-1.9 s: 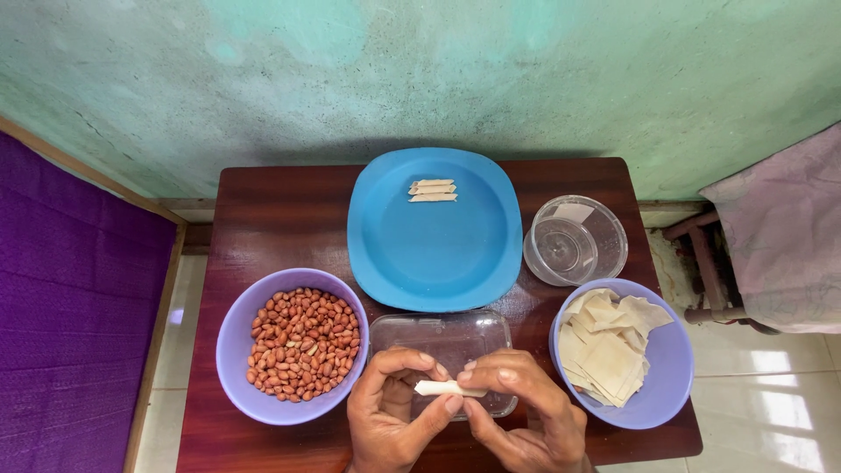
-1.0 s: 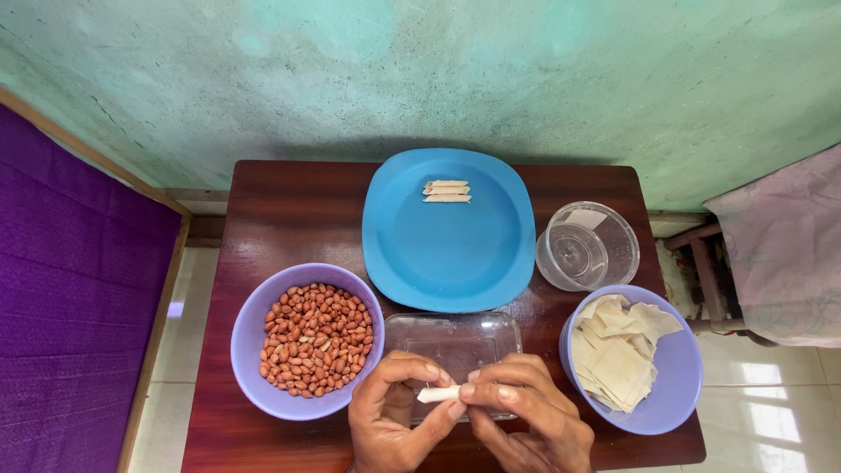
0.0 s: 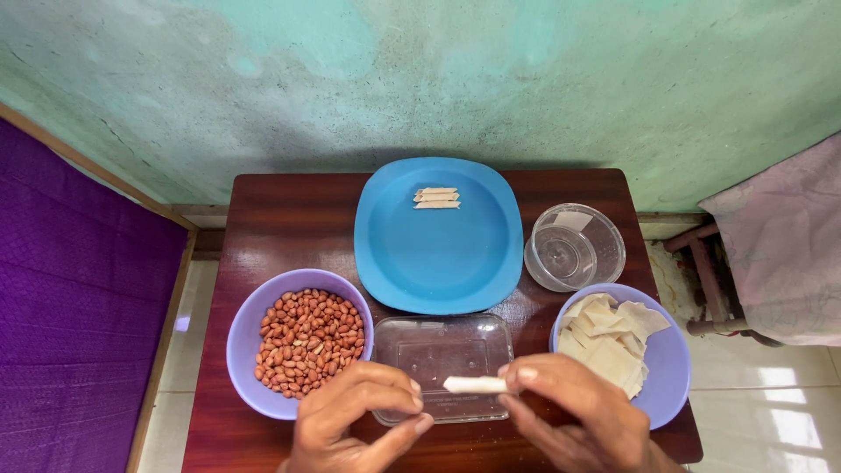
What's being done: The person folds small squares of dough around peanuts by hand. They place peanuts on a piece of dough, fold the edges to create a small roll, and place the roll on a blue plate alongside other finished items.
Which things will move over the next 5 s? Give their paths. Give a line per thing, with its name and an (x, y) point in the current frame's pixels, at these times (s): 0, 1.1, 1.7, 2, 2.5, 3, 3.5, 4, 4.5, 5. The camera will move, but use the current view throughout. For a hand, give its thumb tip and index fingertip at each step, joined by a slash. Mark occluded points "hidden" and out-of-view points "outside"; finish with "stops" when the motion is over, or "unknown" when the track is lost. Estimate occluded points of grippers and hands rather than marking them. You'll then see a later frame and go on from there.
small dough roll: (476, 385) (443, 214) stops
left hand: (434, 414)/(419, 407) (421, 217)/(424, 205) (418, 209)/(417, 207) (418, 208)/(416, 206) (418, 208)/(414, 209) (416, 206)/(415, 207) (409, 205)/(415, 200) (414, 197)/(407, 200) (404, 191)/(394, 194) (404, 250)/(373, 263)
right hand: (502, 403)/(522, 368) (457, 230)/(453, 191) (454, 215)/(443, 195) (455, 215)/(450, 204) (455, 212)/(453, 206) (456, 210)/(453, 205) (459, 201)/(453, 193) (459, 194)/(462, 193) (485, 195)/(483, 194) (589, 260)/(575, 261)

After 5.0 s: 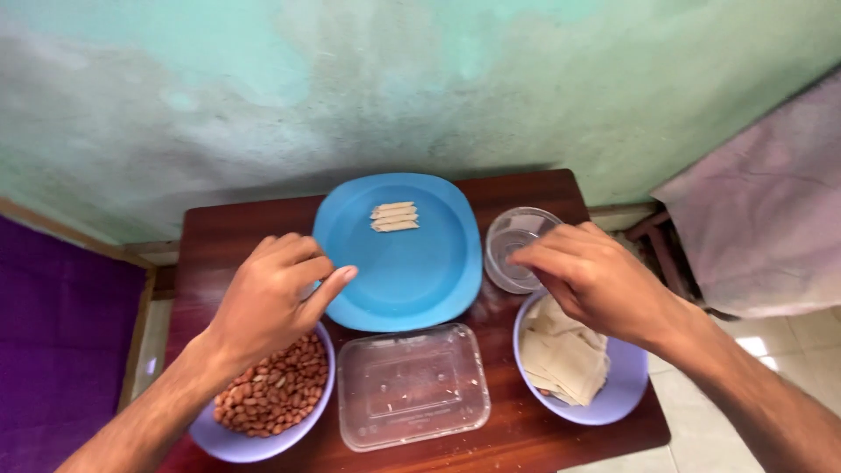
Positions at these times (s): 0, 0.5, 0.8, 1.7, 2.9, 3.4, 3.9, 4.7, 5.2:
square dough sheet: hidden hidden hidden (587, 335) (598, 342) (589, 350) (609, 368) (598, 364) (592, 344)
left hand: (352, 274)/(323, 289) (478, 316)/(471, 307) (530, 336)/(517, 334) (567, 362)/(568, 346) (601, 361)/(589, 348) (568, 324)/(570, 321) (595, 347)/(576, 372) (599, 360)/(583, 369) (594, 374)/(580, 357)
right hand: (534, 264)/(521, 266) (577, 404)/(550, 342) (587, 394)/(567, 351) (614, 325)/(605, 313) (612, 343)/(620, 328) (596, 367)/(615, 361) (630, 396)/(621, 407) (601, 369)/(620, 322) (611, 360)/(610, 343)

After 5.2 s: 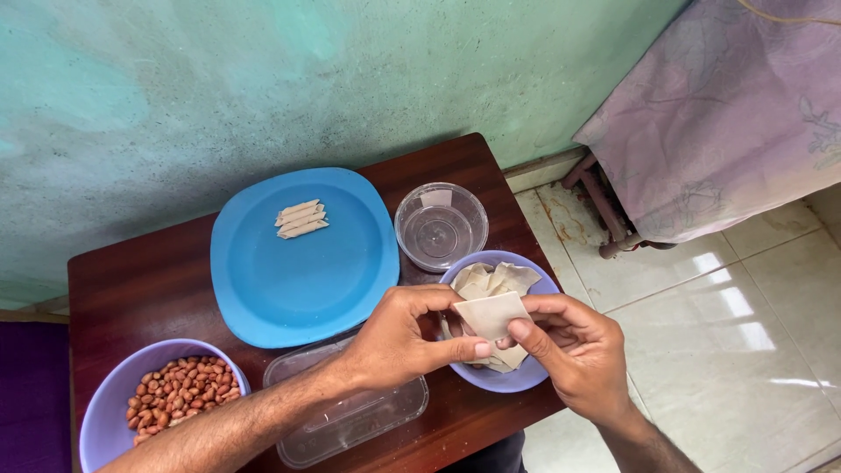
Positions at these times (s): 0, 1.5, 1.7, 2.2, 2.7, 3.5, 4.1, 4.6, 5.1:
square dough sheet: (493, 317) (465, 293) (465, 294) (472, 308) (465, 297) (467, 293) (478, 298) (501, 312) (493, 312)
left hand: (491, 350)/(482, 333) (460, 294)/(461, 290) (460, 294)/(462, 279) (457, 306)/(467, 257) (451, 296)/(461, 269) (464, 301)/(477, 282) (482, 303)/(492, 279) (491, 321)/(485, 316) (493, 314)/(491, 308)
right hand: (514, 329)/(514, 311) (508, 351)/(501, 312) (510, 350)/(501, 321) (536, 302)/(522, 279) (514, 356)/(501, 341) (507, 356)/(490, 322) (526, 314)/(502, 302) (524, 310)/(502, 291) (514, 323)/(508, 296)

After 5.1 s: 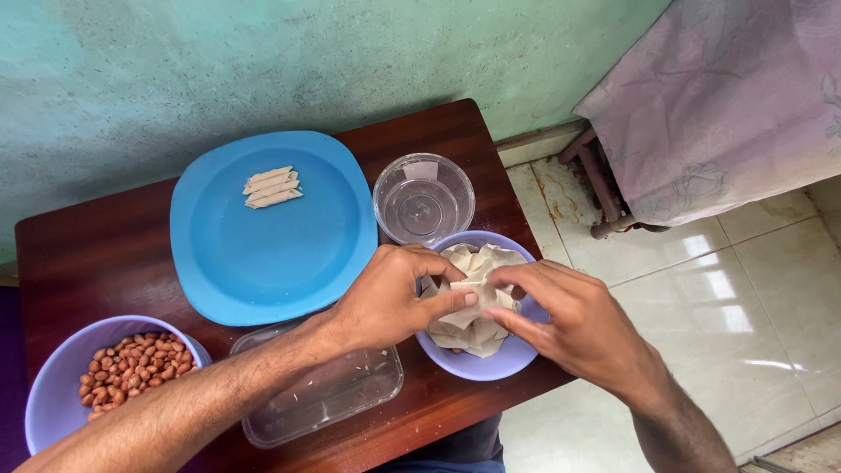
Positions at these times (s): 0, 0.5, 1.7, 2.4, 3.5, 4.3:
square dough sheet: (470, 297) (462, 308) (298, 470) (282, 391) (305, 407) (299, 409)
left hand: (470, 299)/(468, 292) (463, 318)/(477, 292) outside/(277, 471) (275, 424)/(263, 411) (301, 418)/(295, 400) (278, 406)/(276, 389)
right hand: (492, 310)/(487, 281) (496, 307)/(484, 277) (317, 451)/(301, 446) (322, 412)/(300, 405) (314, 389)/(316, 380) (317, 392)/(315, 373)

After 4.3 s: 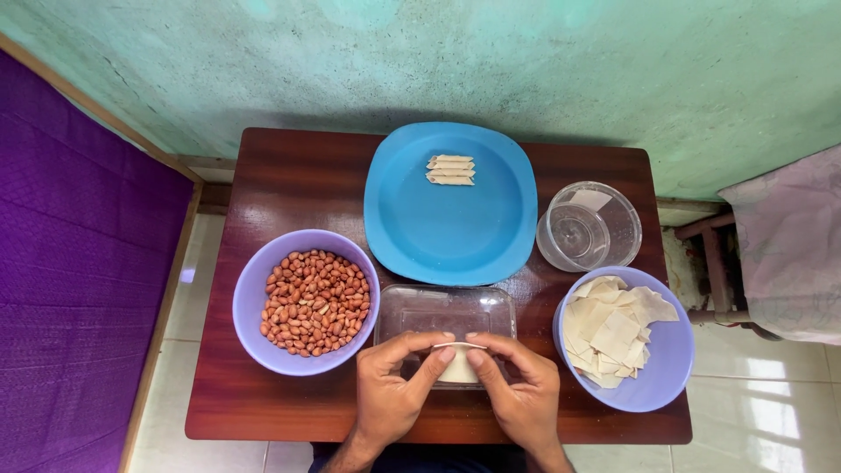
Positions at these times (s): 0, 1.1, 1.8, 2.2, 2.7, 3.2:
square dough sheet: (459, 363) (459, 374) (449, 385) (454, 388) (456, 383) (457, 377)
left hand: (451, 352)/(450, 337) (451, 356)/(447, 344) (455, 374)/(453, 354) (452, 369)/(457, 360) (454, 374)/(448, 383) (435, 364)/(433, 385)
right hand: (472, 355)/(471, 339) (480, 365)/(479, 377) (470, 371)/(477, 370) (465, 376)/(470, 373) (483, 372)/(496, 359) (472, 381)/(471, 370)

